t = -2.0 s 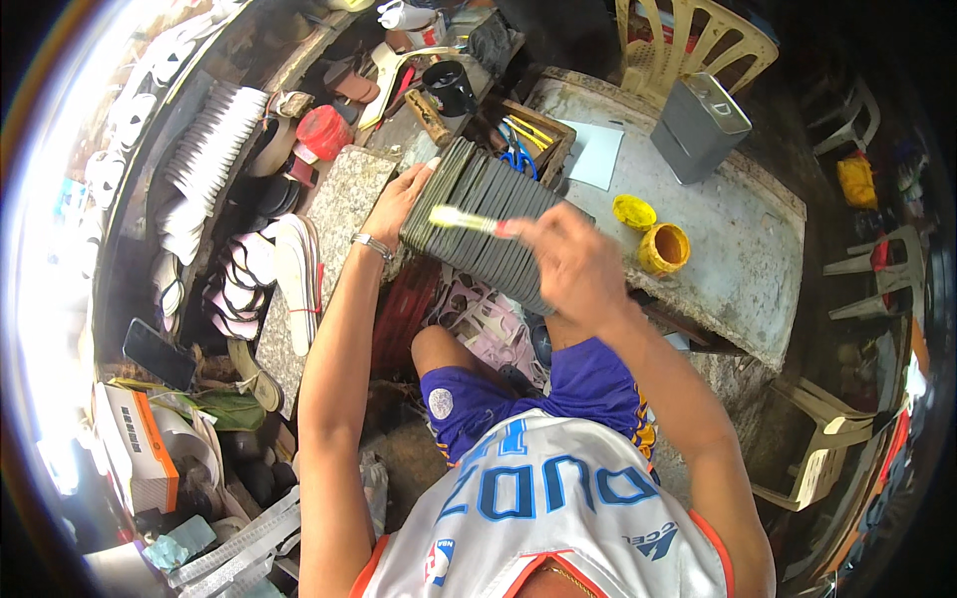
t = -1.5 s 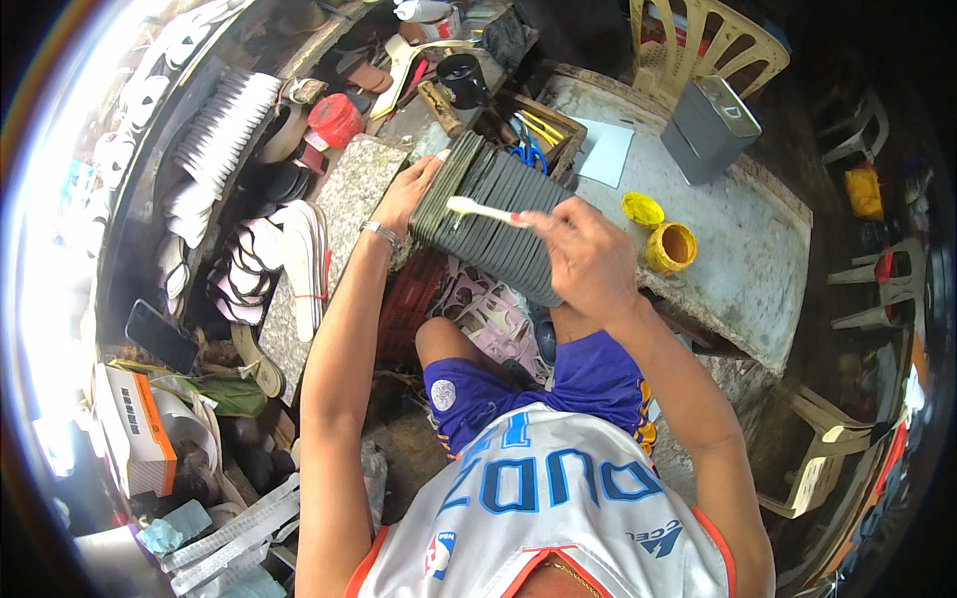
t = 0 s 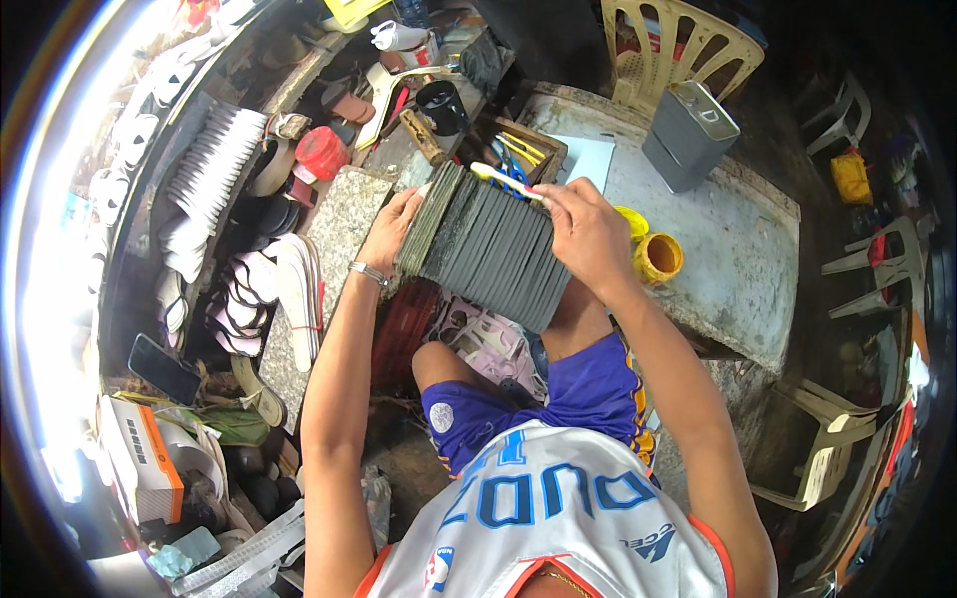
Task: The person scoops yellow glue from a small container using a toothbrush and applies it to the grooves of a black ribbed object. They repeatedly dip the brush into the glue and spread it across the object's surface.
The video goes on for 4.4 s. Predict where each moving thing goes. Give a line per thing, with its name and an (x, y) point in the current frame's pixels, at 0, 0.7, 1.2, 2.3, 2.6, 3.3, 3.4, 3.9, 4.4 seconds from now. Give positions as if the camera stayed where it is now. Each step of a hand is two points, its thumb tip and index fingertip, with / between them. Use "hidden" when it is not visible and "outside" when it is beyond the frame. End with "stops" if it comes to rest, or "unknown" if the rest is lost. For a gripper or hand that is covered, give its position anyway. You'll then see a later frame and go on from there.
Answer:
white and red toothbrush: (514, 184) (494, 305) (671, 253) (680, 203) (549, 219) (541, 214) (547, 216) (548, 228) (553, 215)
right hand: (550, 204)/(540, 194) (560, 313)/(535, 302) (689, 262)/(686, 261) (713, 241)/(705, 226) (585, 244)/(575, 230) (576, 251)/(561, 233) (583, 244)/(570, 227) (586, 257)/(570, 243) (592, 245)/(577, 227)

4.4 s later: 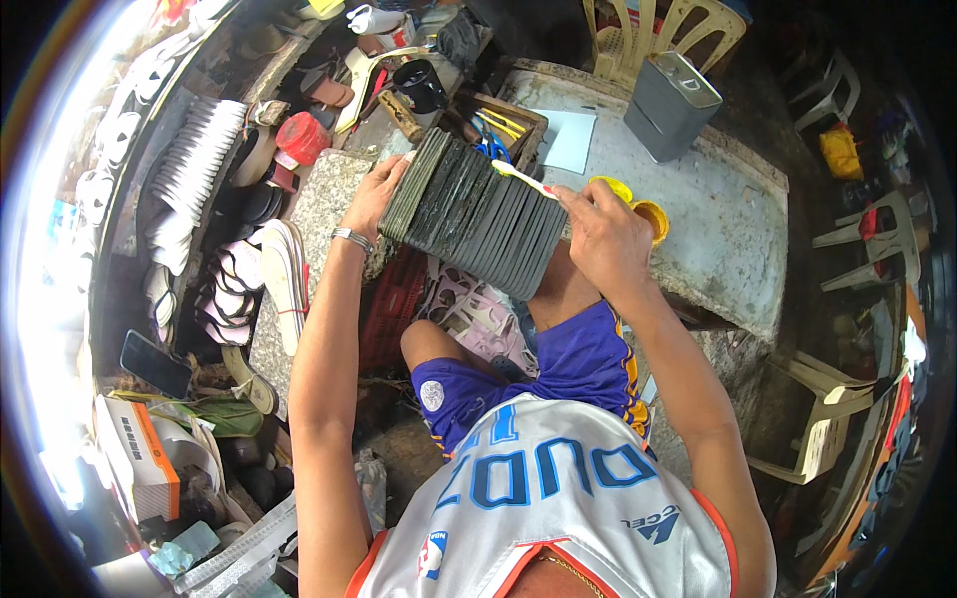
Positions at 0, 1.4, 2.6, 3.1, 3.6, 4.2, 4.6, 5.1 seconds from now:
white and red toothbrush: (532, 182) (513, 178) (679, 232) (666, 224) (544, 184) (533, 197) (546, 190) (544, 209)
right hand: (573, 211)/(556, 193) (551, 201)/(534, 185) (713, 247)/(706, 237) (699, 242)/(690, 232) (577, 206)/(567, 192) (568, 230)/(549, 214) (585, 219)/(572, 200) (589, 242)/(570, 223)

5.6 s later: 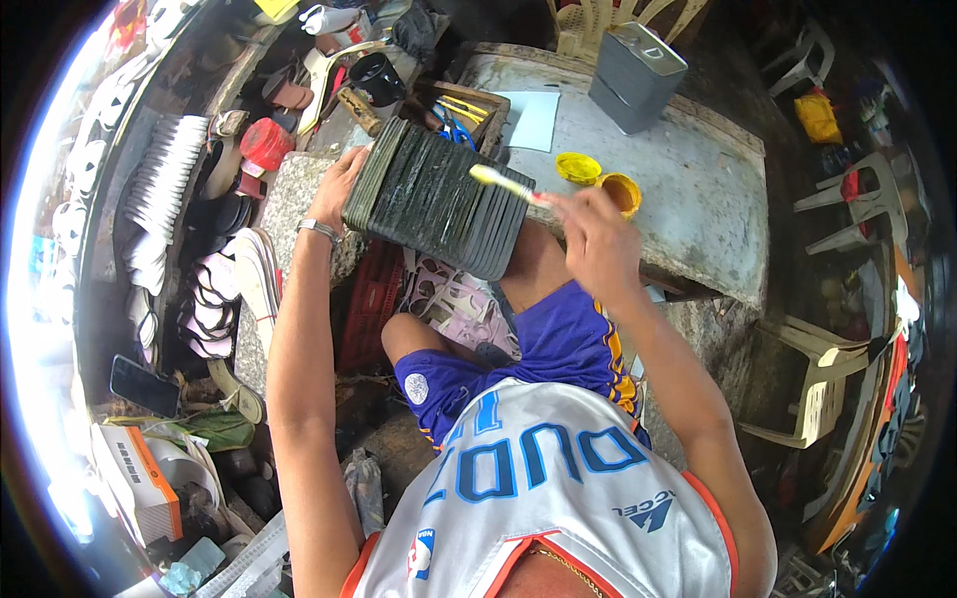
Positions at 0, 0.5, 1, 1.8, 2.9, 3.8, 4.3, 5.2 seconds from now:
white and red toothbrush: (514, 187) (502, 273) (625, 197) (655, 220) (547, 186) (531, 270) (623, 205) (559, 194)
right hand: (562, 223)/(541, 207) (565, 281)/(540, 272) (646, 206)/(642, 202) (683, 228)/(678, 219) (580, 215)/(563, 198) (587, 284)/(565, 271) (644, 209)/(639, 205) (592, 214)/(584, 204)

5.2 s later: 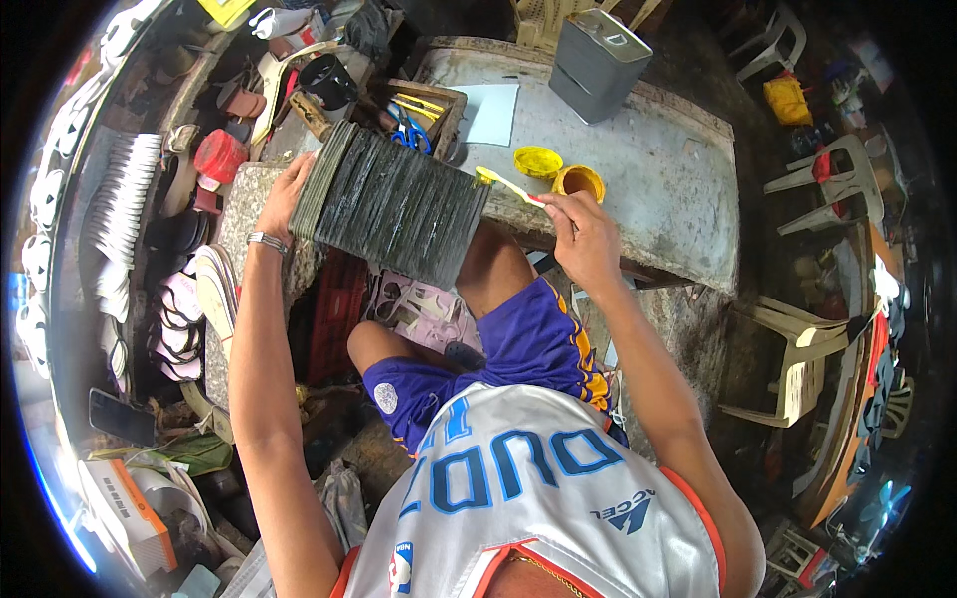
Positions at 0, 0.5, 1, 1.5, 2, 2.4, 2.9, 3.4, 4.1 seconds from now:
black ribbed stack of sole pieces: (390, 205) (393, 200) (396, 197) (399, 195) (397, 194) (398, 193) (396, 195) (394, 198) (415, 198)
white and red toothbrush: (517, 191) (521, 189) (498, 234) (497, 236) (480, 283) (477, 282) (521, 236) (468, 217) (519, 209)
left hand: (311, 157)/(320, 154) (314, 150)/(323, 151) (323, 142)/(335, 144) (329, 138)/(341, 139) (332, 141)/(339, 140) (324, 170)/(345, 121) (337, 139)/(340, 142) (334, 131)/(328, 150) (354, 110)/(332, 130)
right hand: (553, 210)/(544, 200) (560, 216)/(550, 204) (547, 260)/(536, 244) (539, 271)/(524, 254) (527, 292)/(514, 280) (524, 286)/(513, 273) (554, 278)/(548, 261) (487, 253)/(478, 252) (530, 257)/(515, 250)

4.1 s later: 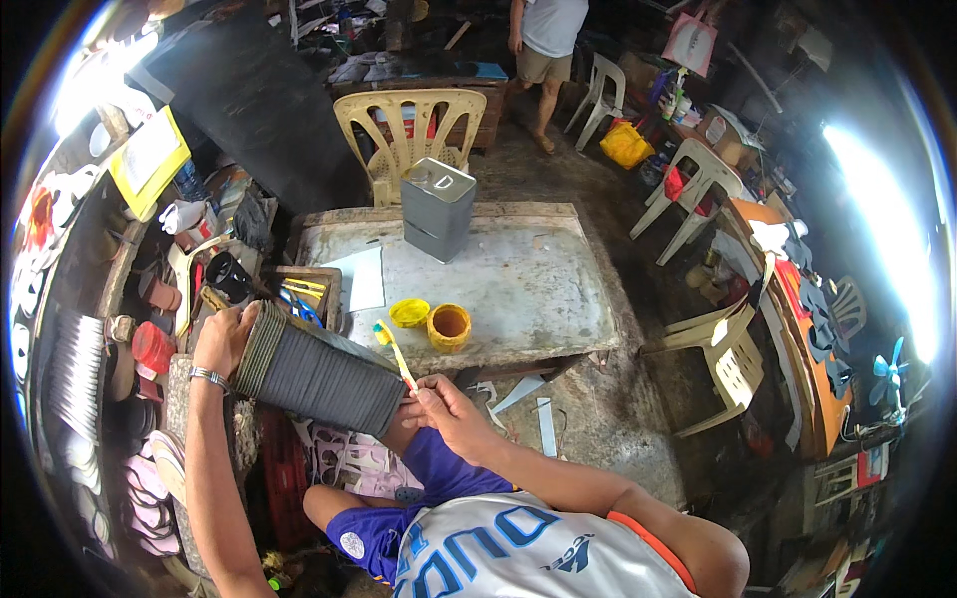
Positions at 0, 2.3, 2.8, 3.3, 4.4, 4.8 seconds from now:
white and red toothbrush: (399, 359) (487, 319) (457, 324) (470, 303) (338, 343) (323, 364)
left hand: (255, 304)/(241, 322) (269, 305)/(254, 309) (270, 299)/(254, 306) (276, 297)/(261, 302) (264, 317)/(264, 302) (271, 311)/(270, 298)
right hand: (420, 393)/(408, 392) (515, 324)/(512, 320) (473, 322)/(470, 319) (509, 321)/(502, 314) (382, 356)/(368, 347) (370, 379)/(353, 362)

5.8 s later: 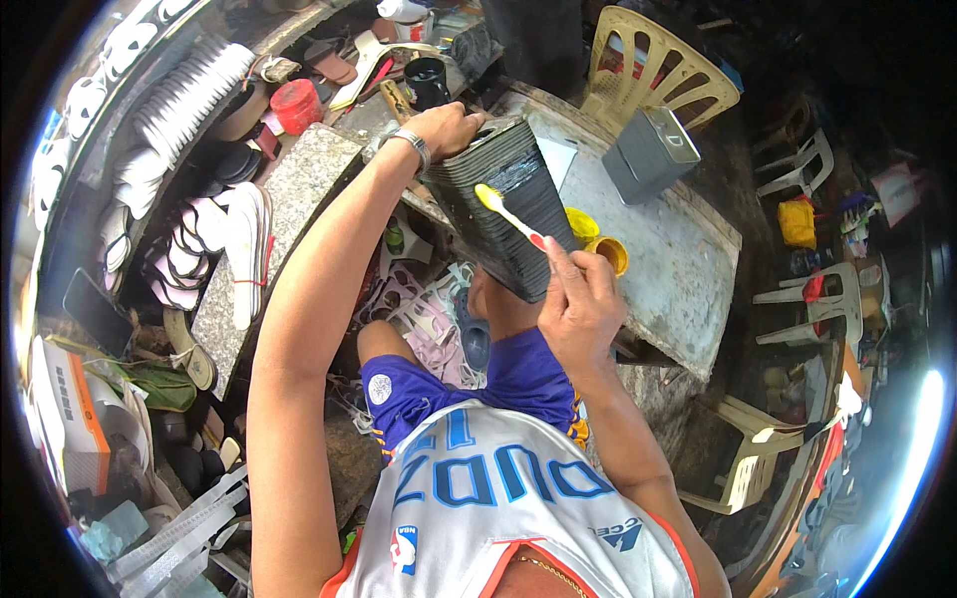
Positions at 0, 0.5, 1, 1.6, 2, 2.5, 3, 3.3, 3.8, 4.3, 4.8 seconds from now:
white and red toothbrush: (514, 220) (515, 223) (572, 189) (542, 203) (491, 249) (481, 269) (497, 249) (499, 250) (596, 229) (579, 211) (547, 223)
left hand: (486, 117)/(457, 123) (491, 115)/(459, 121) (485, 119)/(462, 123) (475, 125)/(470, 122) (464, 128)/(470, 119) (493, 116)/(461, 121) (487, 121)/(458, 120) (489, 119)/(454, 124) (486, 122)/(459, 126) (474, 134)/(468, 134) (470, 132)/(466, 134)
right hand: (557, 274)/(550, 240) (557, 281)/(546, 246) (593, 242)/(593, 214) (579, 243)/(572, 218) (533, 288)/(524, 265) (534, 305)/(523, 276) (540, 296)/(530, 265) (540, 296)/(529, 265) (564, 263)/(586, 261) (586, 256)/(599, 241) (566, 271)/(566, 238)

